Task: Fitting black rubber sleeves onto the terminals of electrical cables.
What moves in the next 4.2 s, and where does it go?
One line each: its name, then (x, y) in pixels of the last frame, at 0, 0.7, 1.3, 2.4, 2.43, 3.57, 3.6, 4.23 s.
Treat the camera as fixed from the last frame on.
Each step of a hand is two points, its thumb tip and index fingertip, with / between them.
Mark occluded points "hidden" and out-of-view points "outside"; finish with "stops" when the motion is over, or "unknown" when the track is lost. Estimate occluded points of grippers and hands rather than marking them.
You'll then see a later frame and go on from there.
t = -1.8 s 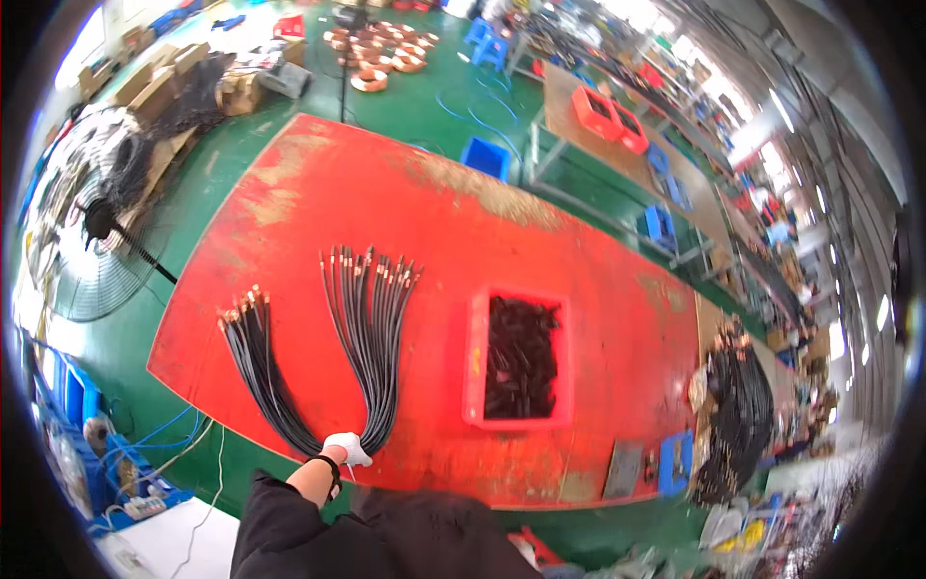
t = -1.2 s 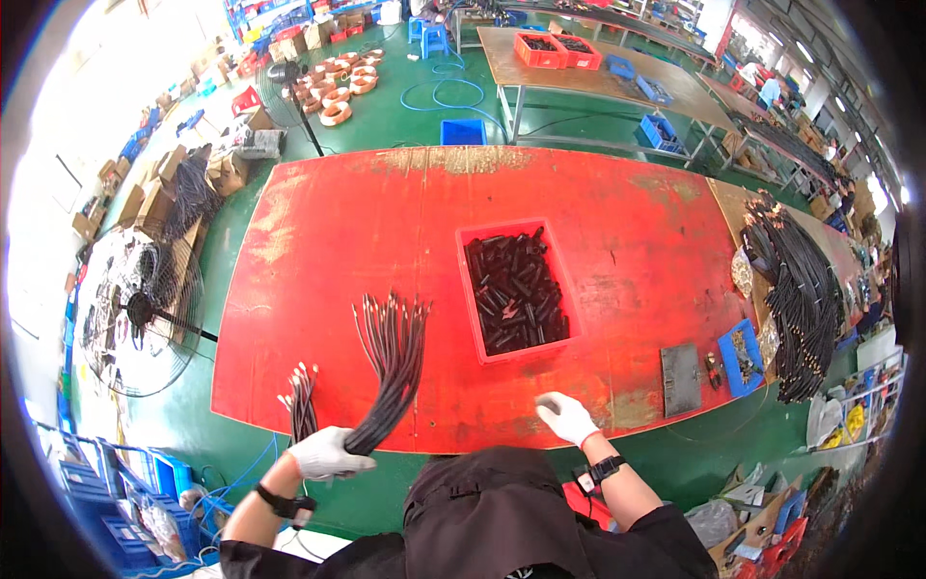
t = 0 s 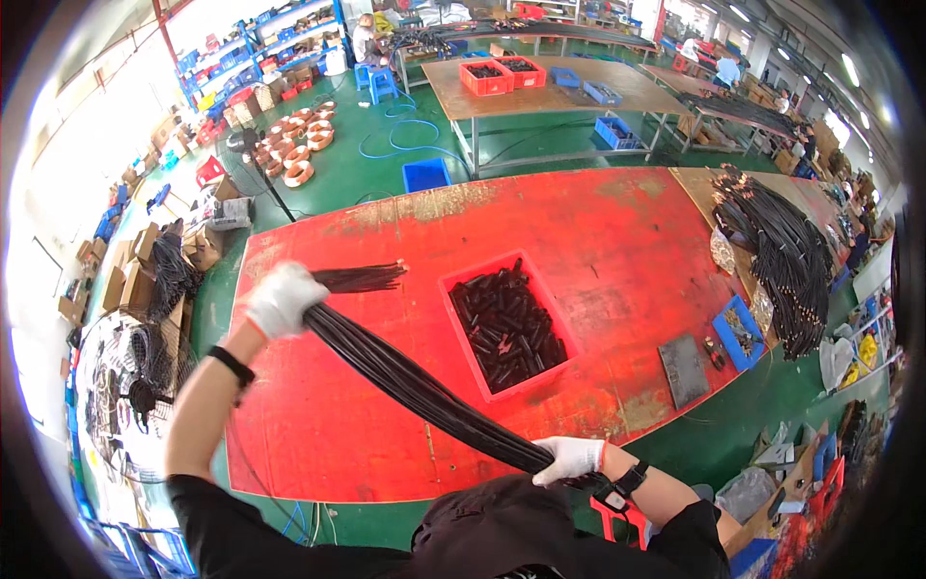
bundle of black cables with copper terminals: (362, 352) (462, 452) (467, 450) (476, 436) (470, 440) (552, 457) (554, 457) (479, 429)
red plastic stool: (619, 521) (619, 521) (619, 521) (658, 475) (653, 478) hidden hidden hidden
left hand: (313, 316)/(311, 304) (454, 456)/(455, 452) (457, 454)/(457, 448) (470, 444)/(467, 429) (468, 447)/(464, 431) (477, 431)/(470, 417) (478, 434)/(470, 421) (472, 443)/(468, 430)
right hand: (534, 483)/(520, 466) (635, 468)/(637, 458) (632, 436)/(635, 433) (683, 478)/(682, 480) (678, 481)/(677, 484) (632, 467)/(633, 468) (635, 464)/(635, 465) (653, 435)/(652, 431)

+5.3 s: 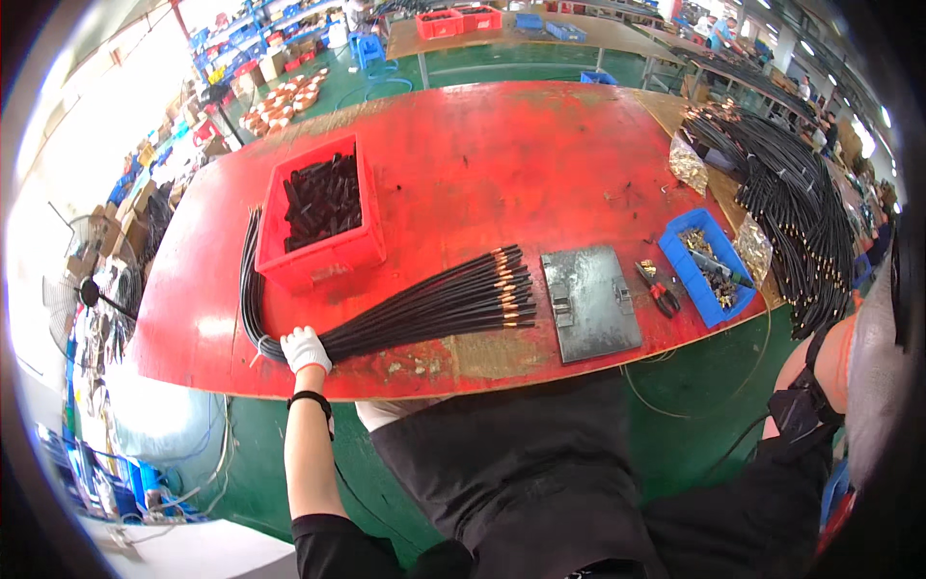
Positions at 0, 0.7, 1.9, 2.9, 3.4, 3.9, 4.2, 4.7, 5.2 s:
handful of black rubber sleeves: hidden hidden hidden hidden (337, 217) (325, 192) (378, 188) (515, 324) (516, 347)
left hand: (320, 355)/(310, 337) (326, 349)/(317, 340) (341, 329)/(334, 340) (348, 337)/(337, 346) (347, 335)/(337, 343) (349, 331)/(339, 338) (337, 334)/(330, 345) (474, 367)/(456, 331) (524, 382)/(517, 372)
right hand: (851, 287)/(861, 234) (799, 86)/(800, 31) (375, 214)/(372, 201) (334, 234)/(322, 219) (339, 229)/(326, 223) (315, 188)/(309, 180) (377, 175)/(378, 160) (514, 322)/(522, 305) (520, 344)/(527, 329)

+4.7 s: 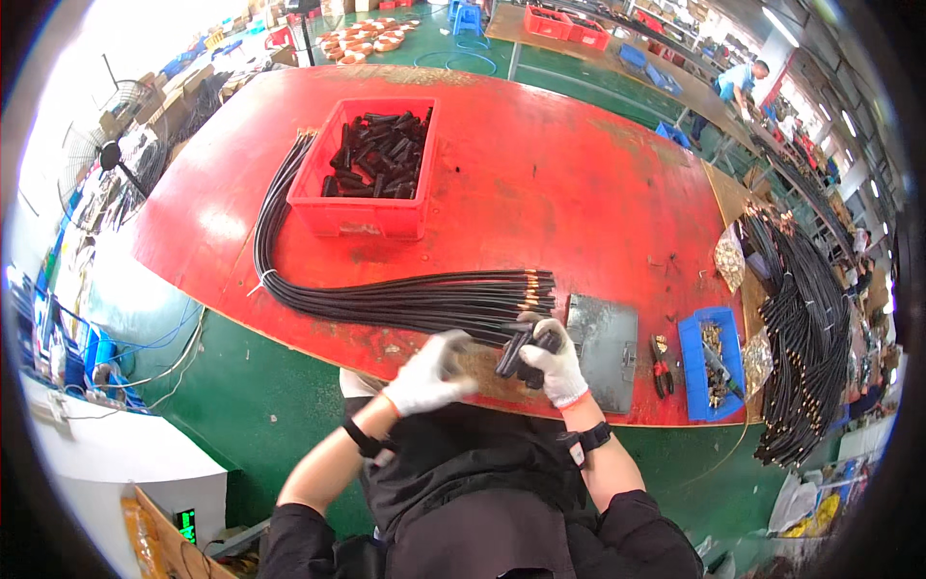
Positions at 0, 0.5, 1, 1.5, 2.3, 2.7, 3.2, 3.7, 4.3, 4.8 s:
handful of black rubber sleeves: (524, 356) (513, 375) (505, 378) (497, 380) (493, 376) (483, 369) (482, 358) (485, 360) (488, 372) (480, 370)
left hand: (468, 381)/(463, 338) (507, 410)/(503, 397) (507, 381)/(502, 367) (490, 382)/(489, 348) (486, 384)/(491, 362) (483, 386)/(485, 349) (490, 375)/(479, 346) (486, 375)/(481, 348) (494, 389)/(493, 346) (493, 384)/(481, 340)
right hand: (524, 354)/(537, 341) (520, 376)/(533, 365) (518, 371)/(529, 364) (522, 355)/(503, 354) (510, 341)/(494, 346) (501, 332)/(492, 332) (492, 328)/(505, 320) (507, 335)/(509, 318) (504, 343)/(501, 324) (503, 354)/(484, 344)

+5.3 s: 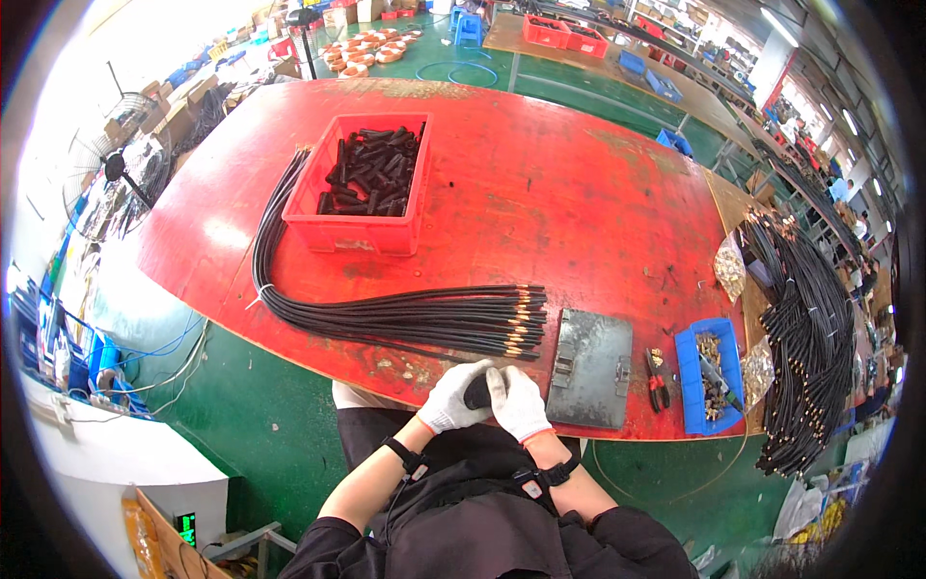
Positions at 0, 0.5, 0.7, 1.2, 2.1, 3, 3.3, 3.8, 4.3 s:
handful of black rubber sleeves: (477, 391) (484, 394) (483, 399) (492, 387) (597, 390) (591, 391) stops
left hand: (493, 407)/(488, 362) (496, 410)/(495, 363) (495, 411)/(498, 370) (517, 391)/(503, 367) (434, 361)/(428, 331) (329, 317)/(325, 309) (382, 313)/(376, 307) (429, 293)/(420, 285) (412, 340)/(405, 305)
right hand: (491, 373)/(500, 376) (498, 387)/(499, 380) (498, 389)/(499, 383) (519, 377)/(499, 372) (622, 374)/(606, 370) (618, 374)/(599, 370) stops

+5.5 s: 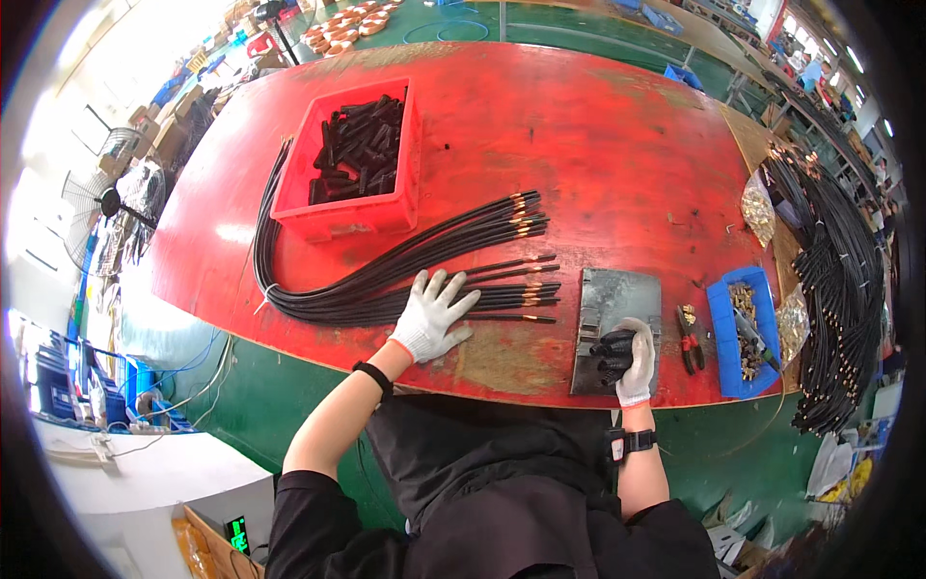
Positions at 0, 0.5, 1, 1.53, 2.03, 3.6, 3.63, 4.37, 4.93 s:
left hand: (467, 330)/(474, 293) (468, 323)/(480, 303) (471, 325)/(477, 310) (468, 326)/(467, 302) (473, 326)/(462, 292) (417, 308)/(413, 295) (423, 308)/(419, 295) (435, 303)/(432, 298) (360, 312)/(365, 305)

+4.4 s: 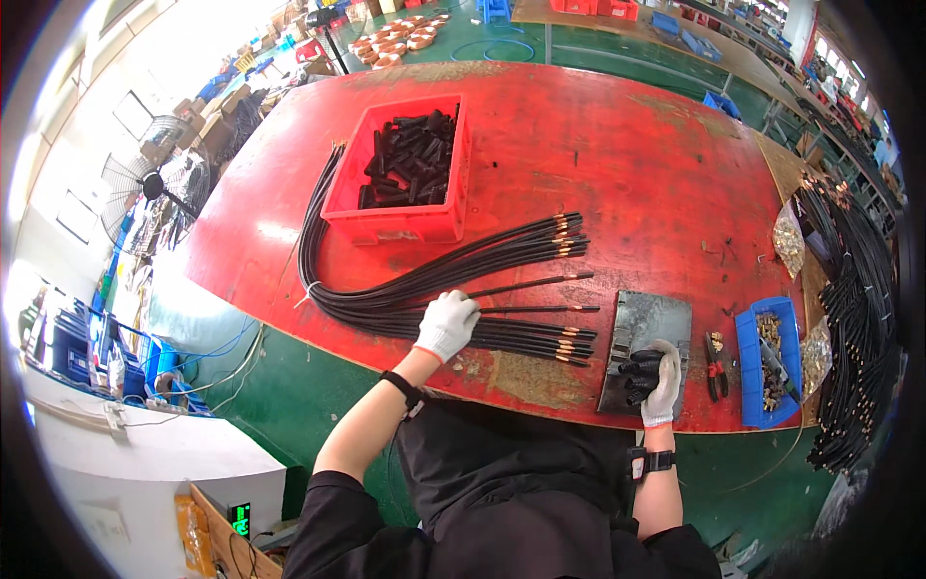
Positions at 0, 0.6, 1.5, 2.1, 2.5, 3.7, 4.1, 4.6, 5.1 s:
handful of black rubber sleeves: (641, 375) (645, 373) (643, 373) (639, 369) (622, 370) (637, 350) (634, 348) stops
left hand: (475, 314)/(473, 308) (400, 316)/(406, 309) (481, 356)/(487, 321) (491, 309)/(492, 296) (504, 342)/(495, 329) (509, 347)/(496, 336) stops
right hand: (668, 357)/(654, 346) (671, 354)/(657, 345) (670, 355)/(658, 344) (664, 355)/(651, 346) (652, 352)/(632, 346) (668, 346)/(664, 328) (657, 347)/(659, 325) (670, 351)/(659, 328) (658, 349)/(651, 329)

